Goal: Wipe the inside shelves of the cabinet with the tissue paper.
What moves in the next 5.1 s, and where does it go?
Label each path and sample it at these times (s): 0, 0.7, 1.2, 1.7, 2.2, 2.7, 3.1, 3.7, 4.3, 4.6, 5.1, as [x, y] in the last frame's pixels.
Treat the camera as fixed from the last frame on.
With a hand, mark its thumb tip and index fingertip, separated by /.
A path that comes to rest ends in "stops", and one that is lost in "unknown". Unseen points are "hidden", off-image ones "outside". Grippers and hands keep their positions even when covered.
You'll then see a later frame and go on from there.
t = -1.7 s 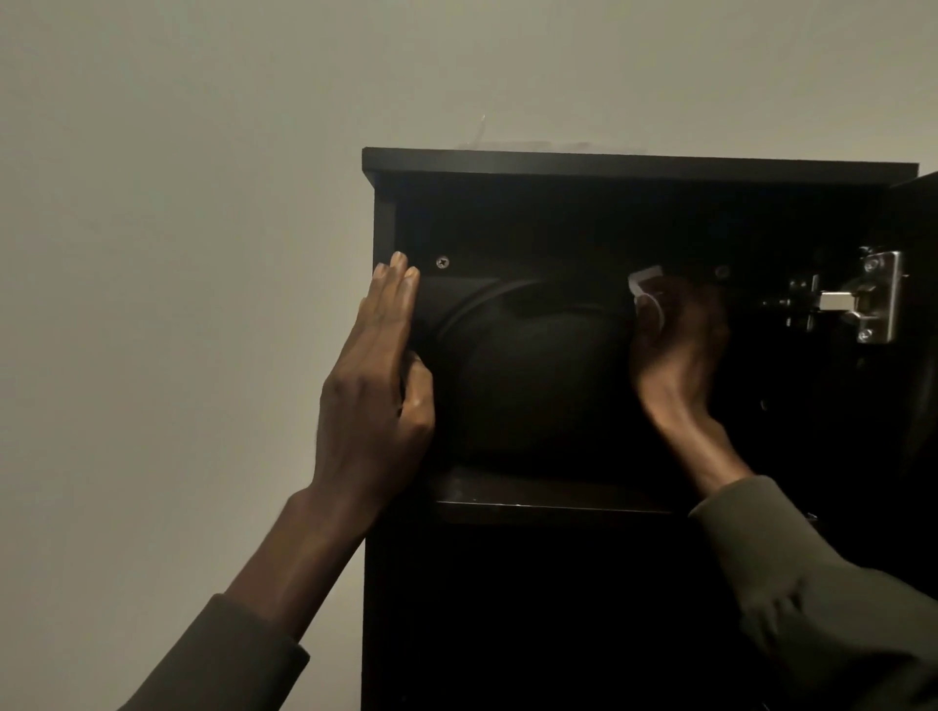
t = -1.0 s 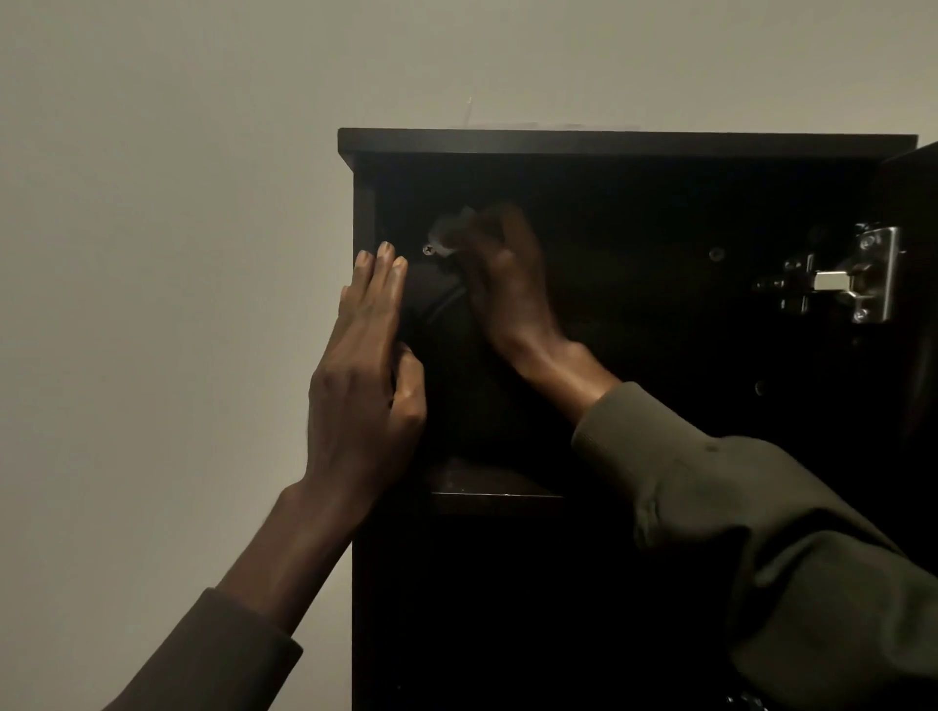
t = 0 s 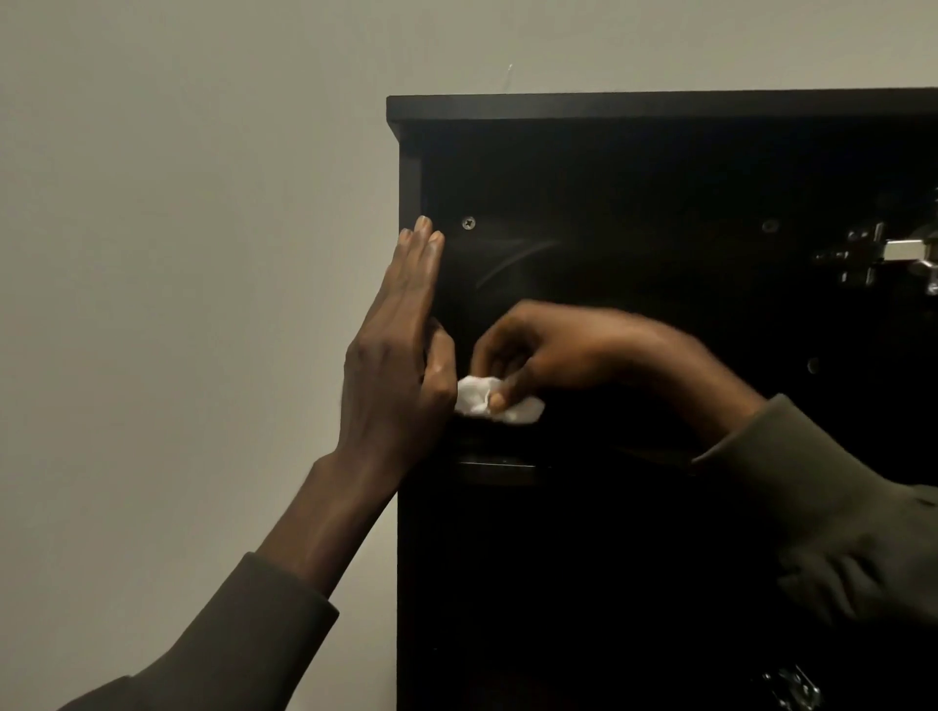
white tissue paper: [494, 400] [464, 435] [475, 455] [741, 442] [494, 440] [721, 529] outside [532, 680] [432, 672] outside [435, 672]
left hand: [428, 326]/[427, 233] [434, 327]/[431, 237] [451, 328]/[443, 246] [455, 327]/[446, 250] [446, 329]/[439, 248] [447, 411]/[438, 337] [421, 566]/[410, 493] [402, 654]/[395, 577] [406, 661]/[397, 581] [414, 663]/[401, 583] [401, 661]/[396, 582]
right hand: [488, 412]/[473, 397] [456, 447]/[433, 430] [481, 459]/[460, 445] [712, 433]/[707, 441] [489, 454]/[483, 450] [774, 565]/[703, 513] outside [536, 675]/[517, 645] [444, 663]/[440, 664] outside [433, 672]/[432, 672]

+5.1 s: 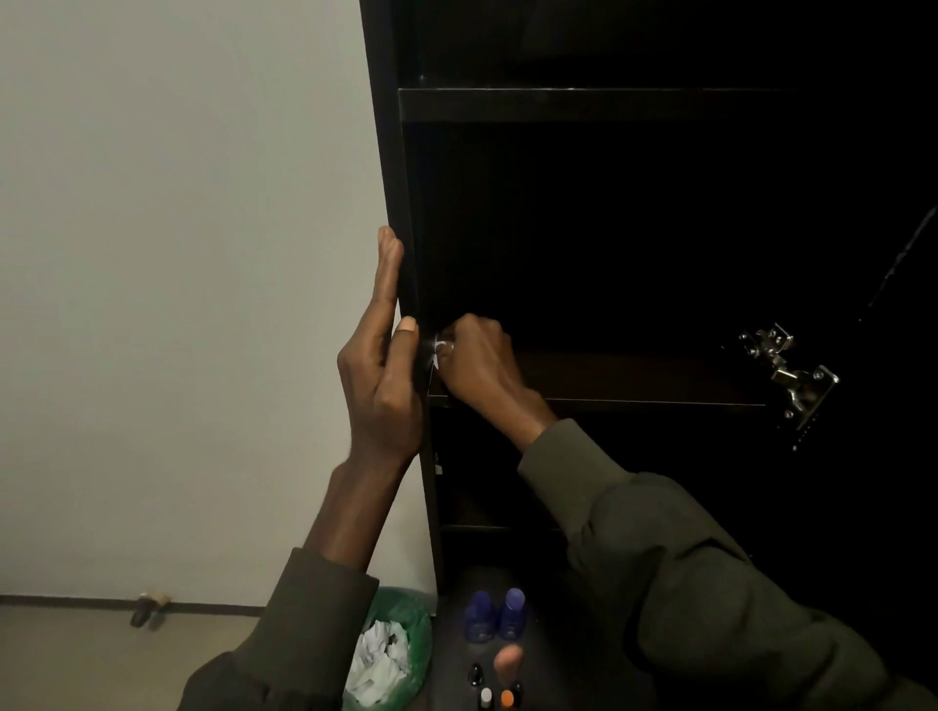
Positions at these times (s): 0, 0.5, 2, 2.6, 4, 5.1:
white tissue paper: [441, 350] [458, 345] [467, 471] [465, 497] hidden hidden
left hand: [406, 317]/[392, 250] [406, 323]/[393, 256] [415, 427]/[406, 376] [418, 430]/[407, 377] [420, 455]/[407, 406] [427, 482]/[416, 437]
right hand: [439, 350]/[438, 351] [457, 330]/[455, 323] [465, 475]/[469, 479] [452, 506]/[447, 513] [621, 475]/[617, 475] [639, 500]/[632, 498]

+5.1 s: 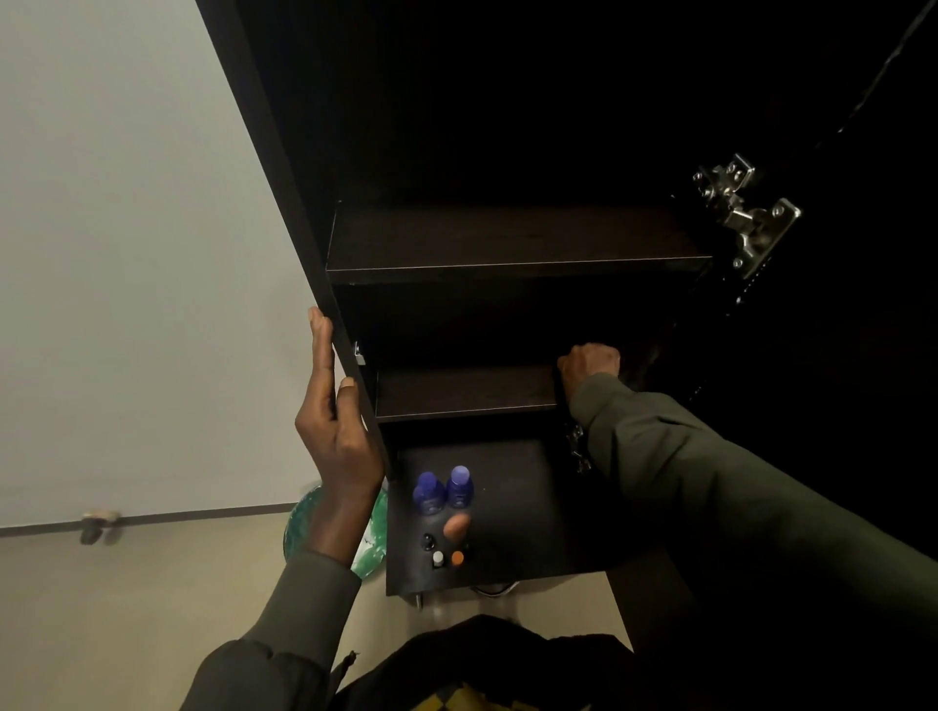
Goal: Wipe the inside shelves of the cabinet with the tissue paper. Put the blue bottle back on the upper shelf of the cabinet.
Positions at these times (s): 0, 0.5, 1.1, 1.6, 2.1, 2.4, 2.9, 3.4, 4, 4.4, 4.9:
white tissue paper: hidden [554, 446] [550, 528] [519, 524] stops
larger blue Nivea bottle: [428, 493] [428, 493] [428, 493] [428, 493] [431, 489] [431, 473] [428, 440] [376, 192] hidden hidden outside
slimmer blue Nivea bottle: [460, 487] [460, 487] [460, 487] [460, 487] [460, 484] [456, 481] [466, 459] [462, 256] hidden hidden outside
left hand: [341, 374]/[321, 324] [342, 378]/[324, 327] [337, 446]/[326, 402] [415, 486]/[415, 465] [438, 505]/[433, 489] [435, 487]/[431, 470] [436, 434]/[424, 409] [372, 158]/[348, 85] unknown
right hand: [578, 371]/[572, 370] [547, 424]/[554, 412] [562, 528]/[562, 520] [528, 508]/[525, 497] [470, 498]/[458, 487] [465, 482]/[451, 474] [467, 450]/[460, 418] [475, 223]/[464, 147] unknown

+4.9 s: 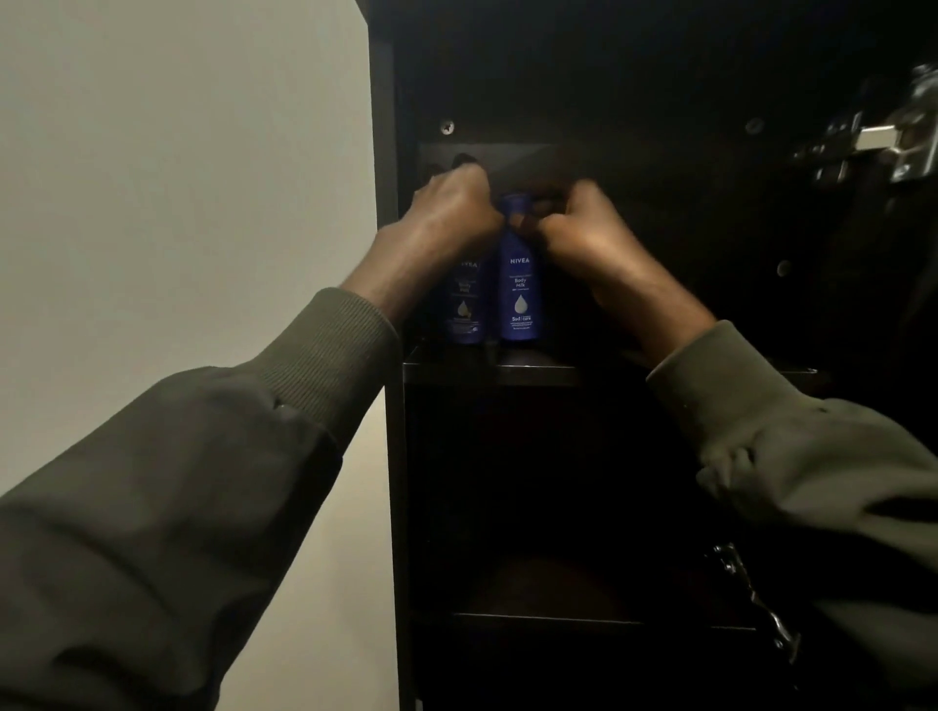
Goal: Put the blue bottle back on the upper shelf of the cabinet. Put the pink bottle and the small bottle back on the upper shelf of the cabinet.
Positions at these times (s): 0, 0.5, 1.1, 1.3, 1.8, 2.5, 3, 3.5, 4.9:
larger blue Nivea bottle: [466, 279] [454, 297] [453, 307] [455, 310] [457, 294] [463, 255] stops
slimmer blue Nivea bottle: [519, 271] [502, 276] [503, 277] [502, 278] [505, 277] [505, 246] stops
left hand: [502, 215]/[491, 204] [480, 214]/[470, 198] [472, 229]/[469, 202] [477, 231]/[469, 202] [492, 245]/[477, 179] [482, 435]/[495, 418] [485, 675]/[498, 669] outside outside
right hand: [506, 219]/[505, 203] [516, 232]/[526, 201] [500, 266]/[508, 195] [503, 263]/[516, 191] [506, 245]/[541, 163] [536, 459]/[554, 392] [515, 699]/[517, 658] outside outside

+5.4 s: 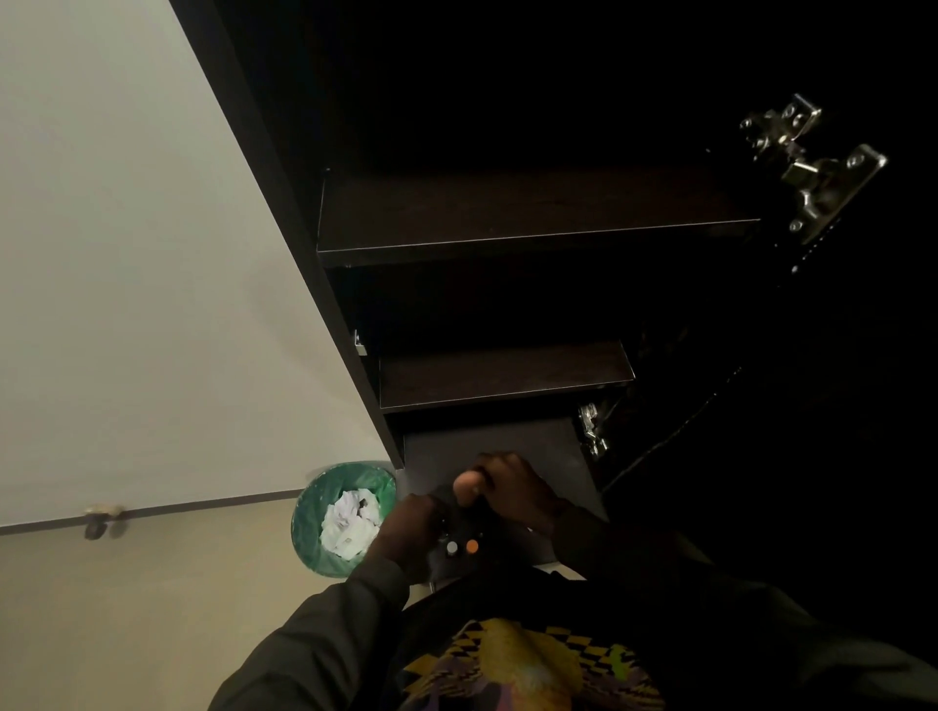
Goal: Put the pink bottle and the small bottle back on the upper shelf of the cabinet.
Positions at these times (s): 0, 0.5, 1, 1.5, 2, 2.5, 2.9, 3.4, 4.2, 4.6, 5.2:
pink bottle: [467, 487] [471, 459] [492, 397] outside hidden hidden hidden hidden hidden hidden hidden
small black-capped bottle: [441, 522] [447, 479] [452, 403] outside hidden hidden hidden hidden hidden outside outside
left hand: [447, 530]/[451, 527] [447, 484]/[451, 476] [438, 389]/[452, 365] [439, 18]/outside unknown
right hand: [481, 482]/[478, 480] [482, 455]/[478, 444] [500, 383]/[493, 355] outside unknown

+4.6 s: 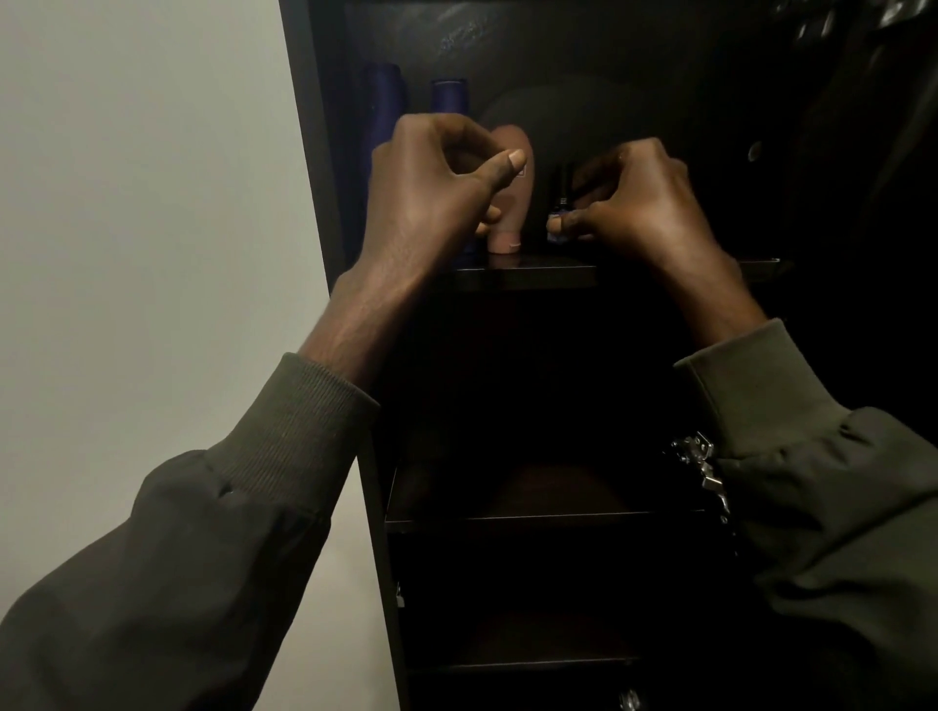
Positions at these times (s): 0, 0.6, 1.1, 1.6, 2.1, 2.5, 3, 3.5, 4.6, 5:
white-capped nail polish bottle: outside outside outside outside outside outside outside outside [481, 512] [514, 276]
orange-capped tube: outside outside outside outside outside outside outside outside [515, 544] [573, 318]
left hand: [521, 145]/[505, 152] [510, 168]/[499, 169] [505, 174]/[496, 173] [519, 251]/[515, 244] [464, 634]/[473, 634] outside outside outside [486, 504]/[497, 481] [520, 270]/[518, 242]
right hand: [547, 216]/[576, 176] [541, 229]/[577, 178] [546, 228]/[576, 189] [547, 280]/[582, 248] [506, 665]/[519, 647] outside outside outside [523, 532]/[520, 498] [577, 299]/[580, 259]

